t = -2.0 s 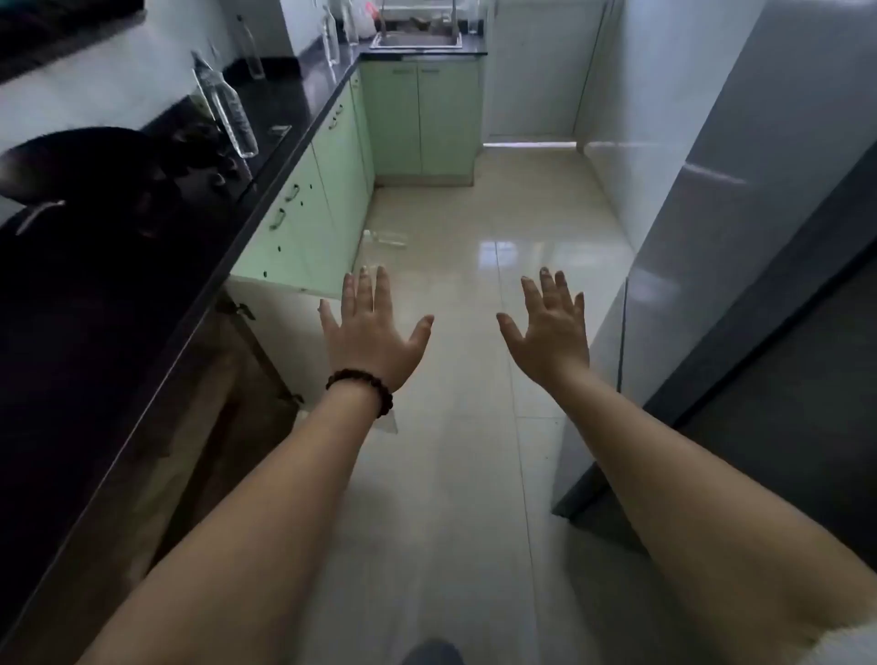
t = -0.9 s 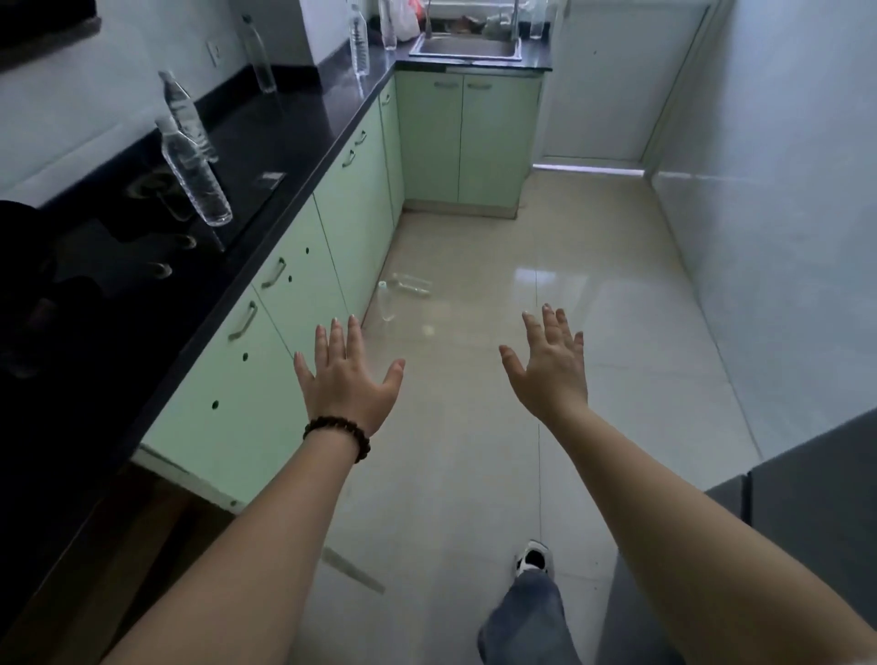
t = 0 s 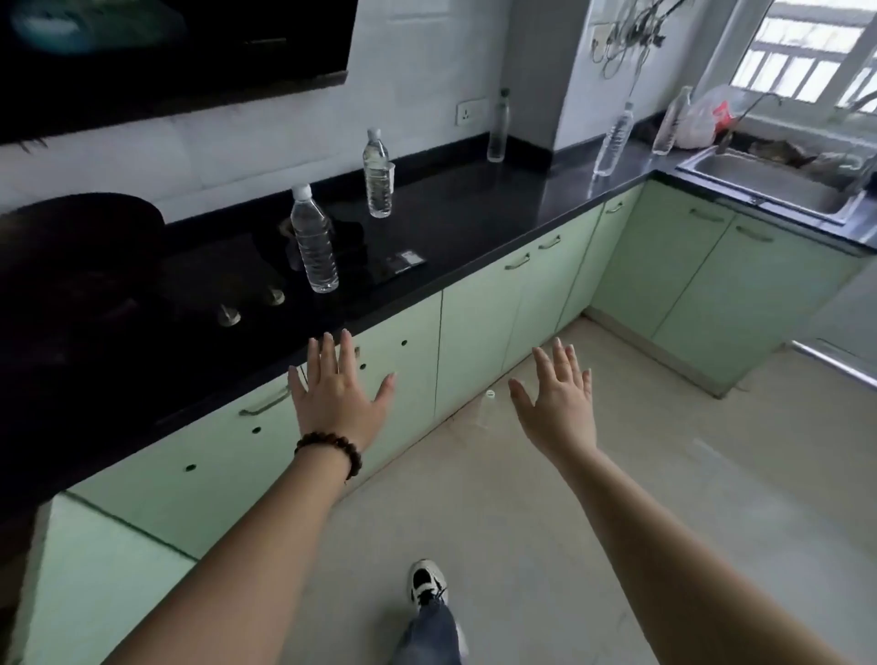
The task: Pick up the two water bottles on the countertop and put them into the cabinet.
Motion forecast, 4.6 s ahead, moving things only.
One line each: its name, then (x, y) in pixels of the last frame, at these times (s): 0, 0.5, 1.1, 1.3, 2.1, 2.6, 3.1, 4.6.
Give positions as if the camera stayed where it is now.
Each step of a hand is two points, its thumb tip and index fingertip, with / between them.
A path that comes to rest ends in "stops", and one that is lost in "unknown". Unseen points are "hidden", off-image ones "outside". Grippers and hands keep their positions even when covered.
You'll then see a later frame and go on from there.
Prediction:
clear water bottle with white cap: (314, 243) (314, 243) (314, 243) (310, 238) (335, 204) (319, 218) (299, 290) outside
clear water bottle with white cap: (377, 175) (377, 175) (377, 175) (377, 175) (377, 171) (381, 163) (340, 218) outside
left hand: (389, 370)/(341, 328) (342, 268)/(292, 250) (348, 227)/(291, 228) (334, 228)/(298, 232) (352, 196)/(329, 193) (336, 206)/(314, 212) (314, 269)/(290, 288) outside
right hand: (512, 376)/(539, 341) (430, 258)/(443, 234) (395, 213)/(397, 195) (398, 207)/(398, 189) (372, 183)/(380, 168) (379, 178)/(380, 160) (348, 239)/(335, 219) outside

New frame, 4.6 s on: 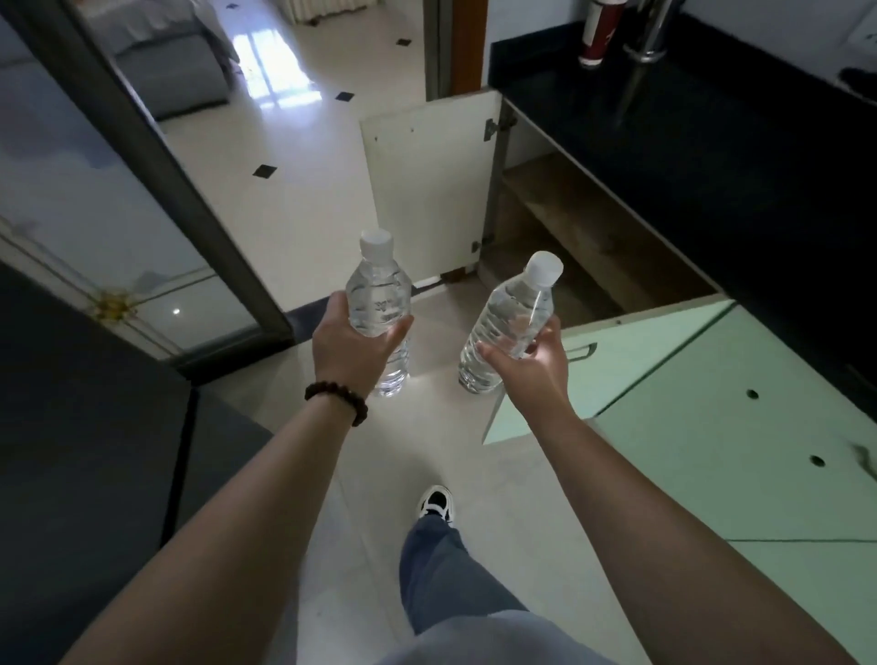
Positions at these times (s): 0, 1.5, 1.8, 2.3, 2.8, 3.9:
clear water bottle with white cap: (380, 313) (530, 207) (563, 246) (620, 247) (623, 258) (611, 160)
clear water bottle with white cap: (508, 324) (567, 232) (592, 271) (638, 277) (633, 279) hidden
left hand: (410, 318)/(373, 302) (539, 213)/(539, 203) (578, 247)/(576, 239) (646, 241)/(632, 245) (635, 249)/(625, 257) (603, 158)/(627, 142)
right hand: (479, 345)/(519, 306) (550, 227)/(573, 239) (582, 265)/(606, 273) (637, 267)/(647, 275) (647, 252)/(651, 269) (604, 175)/(656, 191)

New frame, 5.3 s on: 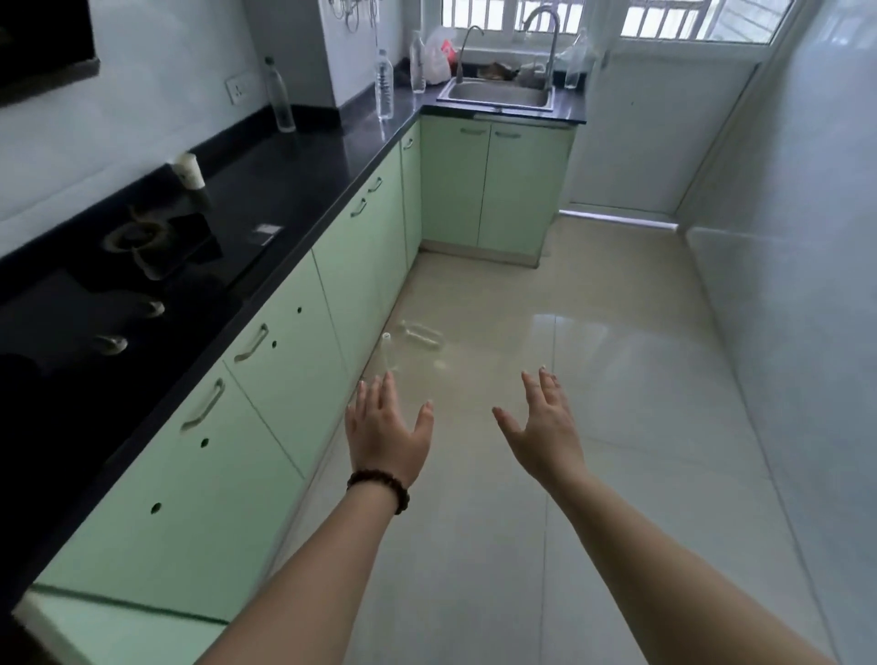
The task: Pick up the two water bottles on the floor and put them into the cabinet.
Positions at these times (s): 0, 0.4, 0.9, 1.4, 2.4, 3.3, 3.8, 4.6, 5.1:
water bottle with green-logo white cap: (388, 352) (388, 352) (388, 352) (388, 352) (388, 352) (392, 337) (392, 339) (386, 250) (398, 233)
clear ribbed water bottle with white cap: (422, 335) (422, 335) (422, 335) (422, 335) (422, 335) (422, 335) (420, 327) (427, 211) (418, 189)
left hand: (426, 400)/(385, 372) (436, 316)/(403, 298) (404, 240)/(374, 233) (407, 235)/(380, 235) (405, 324)/(381, 333) (401, 329)/(387, 334) (399, 330)/(387, 337) (389, 236)/(379, 243) (397, 213)/(391, 228)
right hand: (497, 404)/(529, 365) (492, 320)/(515, 294) (444, 232)/(458, 215) (441, 218)/(444, 206) (427, 303)/(426, 294) (414, 334)/(417, 315) (417, 330)/(419, 321) (422, 212)/(422, 203) (417, 190)/(405, 178)

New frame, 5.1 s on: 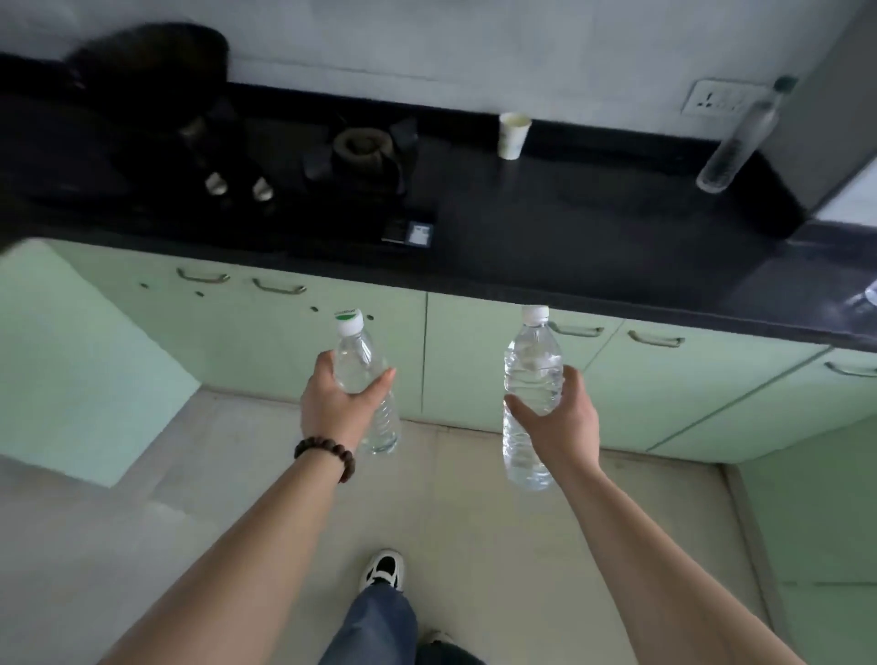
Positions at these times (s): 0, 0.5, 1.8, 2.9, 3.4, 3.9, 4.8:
water bottle with green-logo white cap: (364, 384) outside outside outside outside outside outside
clear ribbed water bottle with white cap: (532, 398) (217, 449) outside outside outside outside outside
left hand: (390, 368)/(355, 368) (51, 506)/outside outside outside outside outside outside
right hand: (508, 394)/(553, 367) (207, 451)/(256, 395) outside outside outside outside (7, 235)/(24, 248)

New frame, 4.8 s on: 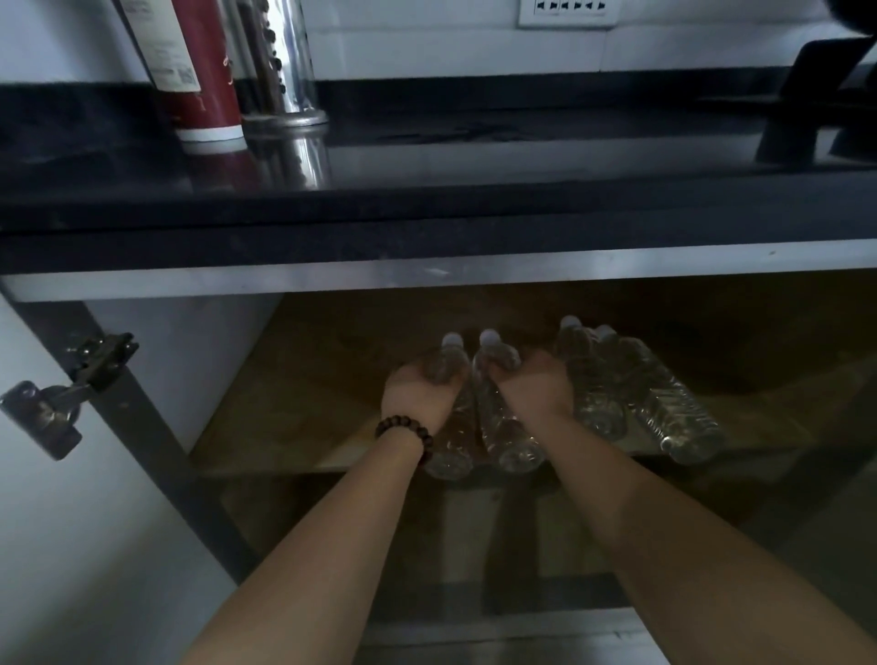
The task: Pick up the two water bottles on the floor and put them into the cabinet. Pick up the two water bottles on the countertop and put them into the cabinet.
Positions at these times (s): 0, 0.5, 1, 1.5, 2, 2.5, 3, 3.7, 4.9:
water bottle with green-logo white cap: (451, 407) (409, 63) (409, 63) (409, 63) hidden hidden hidden hidden hidden
clear ribbed water bottle with white cap: (504, 402) (523, 365) (523, 365) (523, 365) hidden hidden hidden hidden hidden
left hand: (467, 359)/(460, 371) (467, 394)/(427, 362) unknown
right hand: (486, 352)/(501, 377) (499, 398)/(544, 350) unknown

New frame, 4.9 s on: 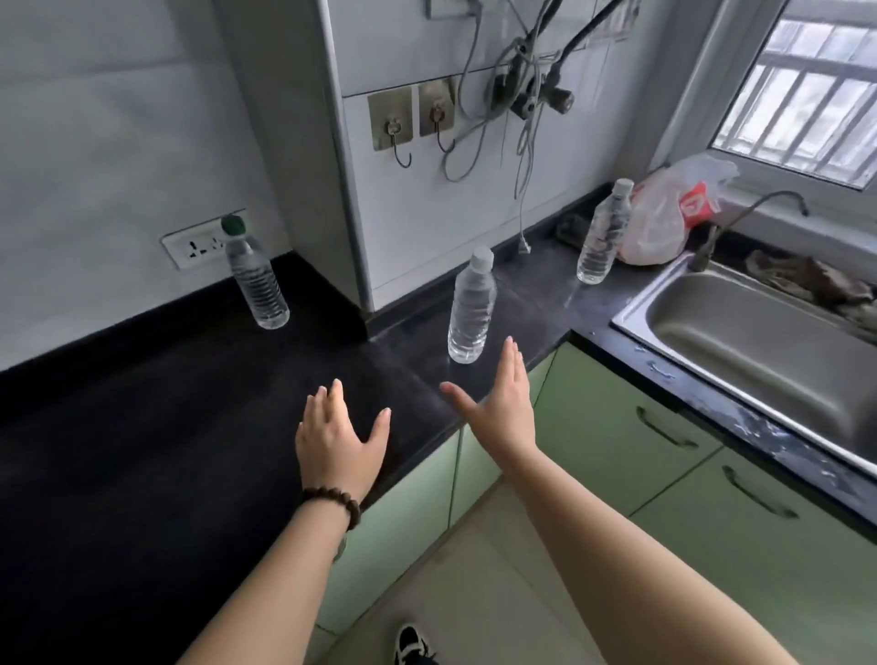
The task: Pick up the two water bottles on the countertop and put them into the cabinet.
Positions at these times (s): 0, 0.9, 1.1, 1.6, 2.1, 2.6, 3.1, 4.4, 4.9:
clear water bottle with white cap: (471, 307) (467, 297) (450, 301) (398, 313) (413, 312) (398, 313) (344, 322) hidden hidden
water bottle with dark green cap: (255, 274) (255, 274) (255, 274) (255, 274) (253, 270) (244, 295) (207, 360) hidden hidden
left hand: (382, 409)/(332, 380) (366, 309)/(322, 295) (327, 289)/(273, 278) (274, 269)/(213, 251) (272, 270)/(244, 261) (265, 291)/(235, 283) (239, 346)/(189, 348) unknown
right hand: (442, 380)/(511, 336) (450, 295)/(484, 277) (432, 299)/(467, 280) (376, 310)/(417, 293) (390, 305)/(434, 297) (375, 307)/(418, 291) (317, 330)/(353, 289) unknown

